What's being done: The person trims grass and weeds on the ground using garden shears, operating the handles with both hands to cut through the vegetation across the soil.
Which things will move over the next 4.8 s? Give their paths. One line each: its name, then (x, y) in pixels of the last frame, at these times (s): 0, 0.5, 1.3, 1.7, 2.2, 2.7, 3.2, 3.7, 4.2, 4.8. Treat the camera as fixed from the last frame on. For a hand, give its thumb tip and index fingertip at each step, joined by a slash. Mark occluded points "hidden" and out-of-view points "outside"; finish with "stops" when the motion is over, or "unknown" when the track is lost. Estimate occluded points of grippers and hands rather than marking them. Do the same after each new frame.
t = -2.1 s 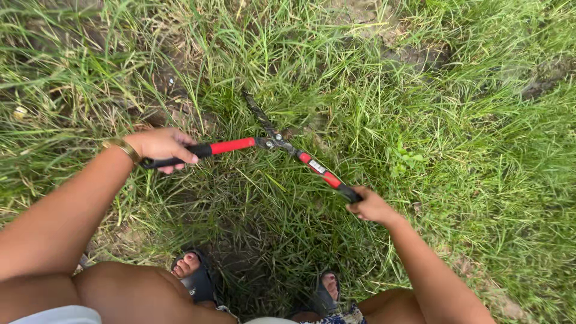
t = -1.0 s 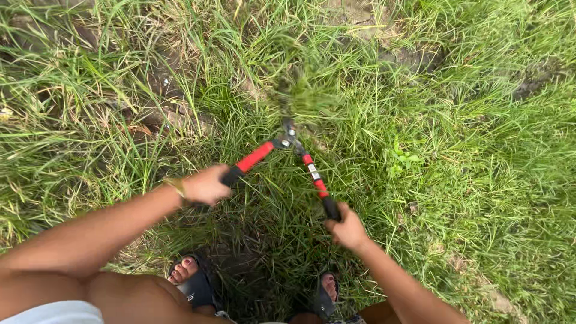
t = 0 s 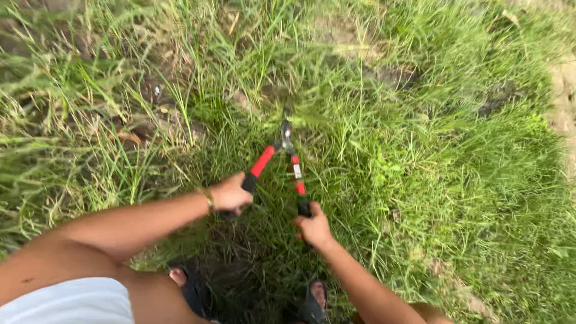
red and black garden shears: (286, 144) (278, 132) (285, 134) (287, 138) (290, 125) (263, 63) (266, 56) (263, 53) (272, 63) (268, 59)
left hand: (251, 199)/(248, 187) (208, 169)/(215, 158) (205, 158)/(215, 147) (262, 198)/(256, 189) (219, 157)/(225, 149) (224, 95)/(215, 100) (250, 78)/(247, 80) (218, 81)/(215, 82) (265, 105)/(262, 104) (215, 92)/(221, 82)
right hand: (297, 219)/(303, 206) (328, 207)/(327, 188) (343, 213)/(341, 197) (294, 213)/(300, 205) (339, 208)/(342, 189) (317, 118)/(318, 110) (301, 110)/(310, 116) (326, 101)/(336, 102) (295, 117)/(309, 124) (328, 111)/(337, 106)

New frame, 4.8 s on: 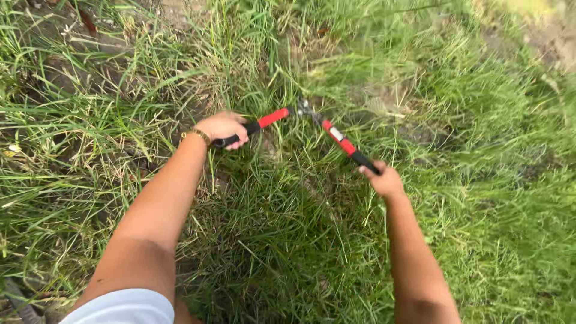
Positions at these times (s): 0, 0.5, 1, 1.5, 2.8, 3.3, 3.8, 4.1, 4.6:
red and black garden shears: (303, 110) (308, 111) (300, 117) (308, 105) (328, 187) (265, 184) (255, 164) (257, 161) (260, 137)
left hand: (244, 140)/(252, 130) (288, 159)/(288, 152) (227, 149)/(238, 138) (267, 133)/(266, 134) (252, 241)/(257, 225) (189, 253)/(190, 244) (233, 221)/(228, 216) (239, 231)/(233, 220) (247, 201)/(242, 193)
right hand: (359, 167)/(369, 162) (327, 171)/(337, 174) (353, 187)/(362, 176) (362, 162)/(369, 162) (424, 265)/(425, 251) (361, 235)/(359, 226) (282, 234)/(286, 235) (290, 229)/(300, 222) (279, 203)/(289, 205)

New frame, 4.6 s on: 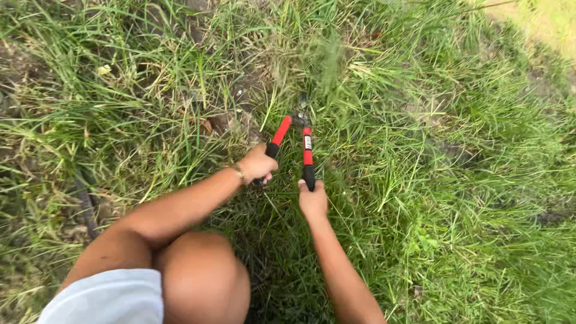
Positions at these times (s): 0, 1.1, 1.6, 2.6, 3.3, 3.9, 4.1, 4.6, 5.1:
red and black garden shears: (301, 118) (297, 145) (280, 84) (295, 86) (329, 148) (361, 95) (384, 124) (484, 219) (453, 161)
left hand: (277, 168)/(274, 161) (234, 185)/(232, 184) (236, 113)/(233, 115) (270, 121)/(265, 124) (260, 175)/(267, 169) (331, 103)/(326, 109) (352, 137)/(346, 140) (438, 217)/(427, 215) (397, 159)/(385, 155)
right hand: (302, 182)/(309, 187) (385, 211)/(386, 203) (331, 146)/(335, 146) (301, 139)/(311, 143) (392, 230)/(394, 222) (414, 210)/(426, 198) (428, 219)/(431, 217) (573, 323)/(562, 318) (460, 259)/(452, 253)

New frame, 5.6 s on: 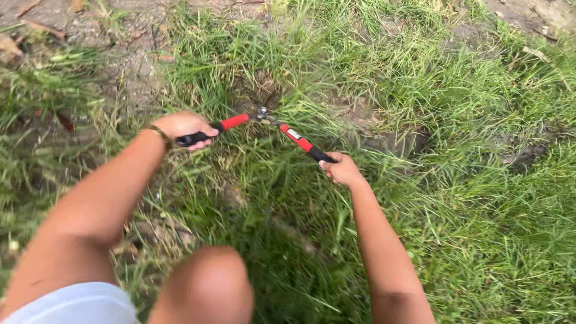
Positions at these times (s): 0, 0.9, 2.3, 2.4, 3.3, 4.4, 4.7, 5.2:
red and black garden shears: (262, 115) (266, 111) (218, 92) (216, 86) (216, 136) (283, 152) (363, 158) (418, 190)
left hand: (215, 135)/(208, 142) (255, 160)/(253, 154) (193, 132)/(197, 129) (196, 127)/(197, 128) (205, 198)/(204, 190) (210, 208)/(223, 198) (293, 188)/(296, 185) (383, 188)/(378, 188)
right hand: (320, 165)/(321, 158) (290, 168)/(303, 161) (261, 131)/(269, 124) (254, 128)/(262, 124) (267, 185)/(273, 170) (367, 213)/(370, 194) (442, 251)/(443, 233) (444, 263)/(447, 261)

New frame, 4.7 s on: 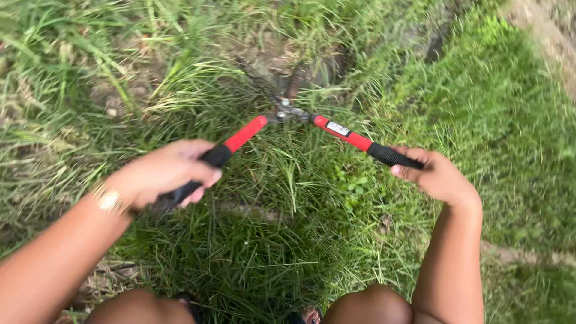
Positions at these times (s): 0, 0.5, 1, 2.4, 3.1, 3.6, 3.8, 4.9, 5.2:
red and black garden shears: (284, 111) (353, 116) (365, 106) (415, 107) (426, 130) (410, 118) (465, 81) (349, 103) (302, 83)
left hand: (216, 180)/(220, 172) (320, 129)/(315, 131) (343, 146)/(340, 143) (390, 165)/(384, 140) (410, 119)/(390, 119) (279, 109)/(272, 109) (289, 96)/(291, 98) (269, 117)/(257, 125) (234, 115)/(228, 124)
right hand: (391, 173)/(387, 155) (396, 173)/(397, 170) (366, 160)/(372, 162) (384, 179)/(379, 181) (415, 217)/(414, 227) (520, 193)/(517, 201) outside (434, 156)/(436, 158) (374, 123)/(381, 118)

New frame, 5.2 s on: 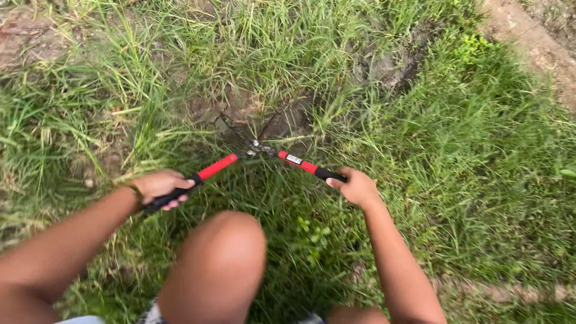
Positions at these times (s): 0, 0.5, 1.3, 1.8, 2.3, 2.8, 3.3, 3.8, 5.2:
red and black garden shears: (254, 149) (270, 96) (271, 96) (271, 85) (265, 115) (212, 101) (214, 86) (235, 70) (296, 91)
left hand: (191, 186)/(186, 193) (234, 128)/(231, 133) (251, 136)/(246, 142) (253, 118)/(248, 122) (230, 157)/(228, 158) (180, 149)/(180, 153) (207, 129)/(205, 133) (206, 96)/(202, 102) (276, 123)/(272, 128)
right hand: (328, 182)/(339, 174) (313, 141)/(325, 141) (285, 148)/(296, 153) (295, 133)/(306, 137) (302, 171)/(315, 172) (273, 138)/(281, 130) (237, 133)/(249, 135) (281, 112)/(292, 114) (297, 143)/(310, 147)

